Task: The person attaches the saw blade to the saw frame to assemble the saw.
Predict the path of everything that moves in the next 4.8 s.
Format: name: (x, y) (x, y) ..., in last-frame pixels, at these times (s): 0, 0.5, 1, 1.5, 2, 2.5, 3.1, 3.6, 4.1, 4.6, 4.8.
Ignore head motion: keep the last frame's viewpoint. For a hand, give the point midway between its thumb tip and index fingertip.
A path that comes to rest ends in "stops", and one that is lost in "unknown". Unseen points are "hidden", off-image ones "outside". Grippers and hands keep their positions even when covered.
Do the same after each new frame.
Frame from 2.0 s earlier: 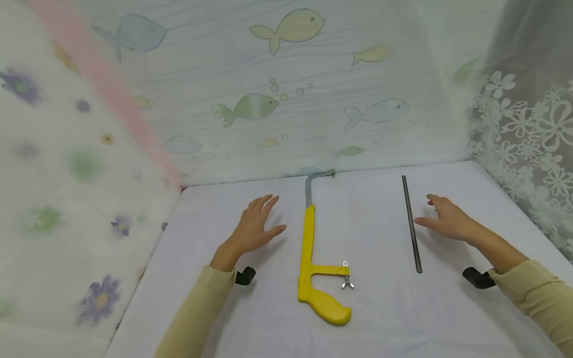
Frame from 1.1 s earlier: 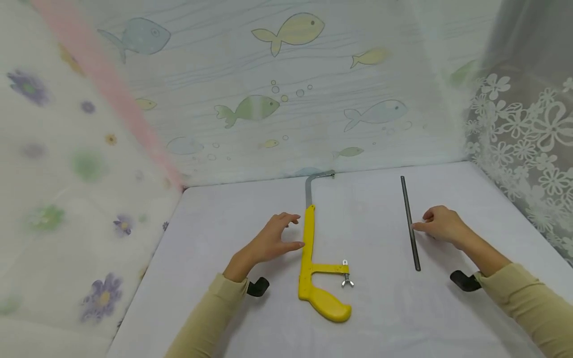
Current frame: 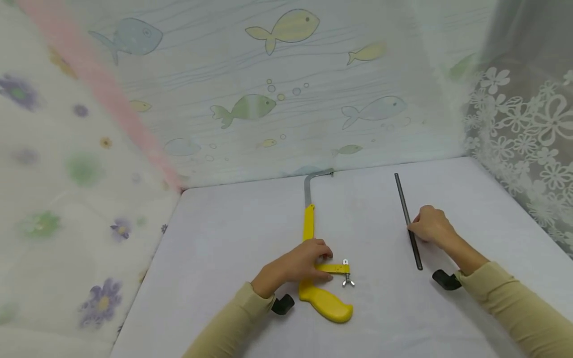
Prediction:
dark metal saw blade: (408, 222) (407, 221) (406, 221) (398, 210) (380, 210) (368, 208) (356, 205) (348, 205) (345, 206) stops
right hand: (411, 227) (409, 226) (406, 225) (396, 215) (378, 218) (367, 219) (354, 216) (346, 216) (343, 217) stops

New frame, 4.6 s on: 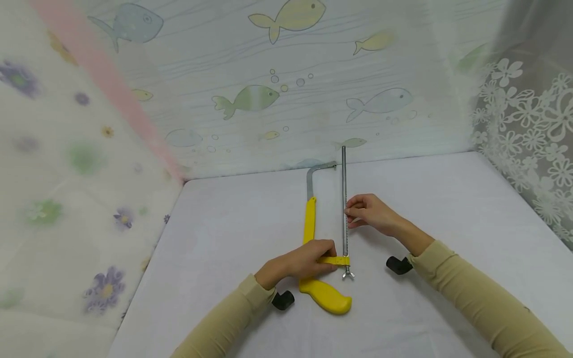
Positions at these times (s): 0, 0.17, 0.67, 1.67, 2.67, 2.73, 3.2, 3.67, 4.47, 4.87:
right hand: (343, 211) (343, 211) (341, 214) (340, 216) (339, 217) (339, 217) (340, 219) (348, 230) (354, 276) (349, 282)

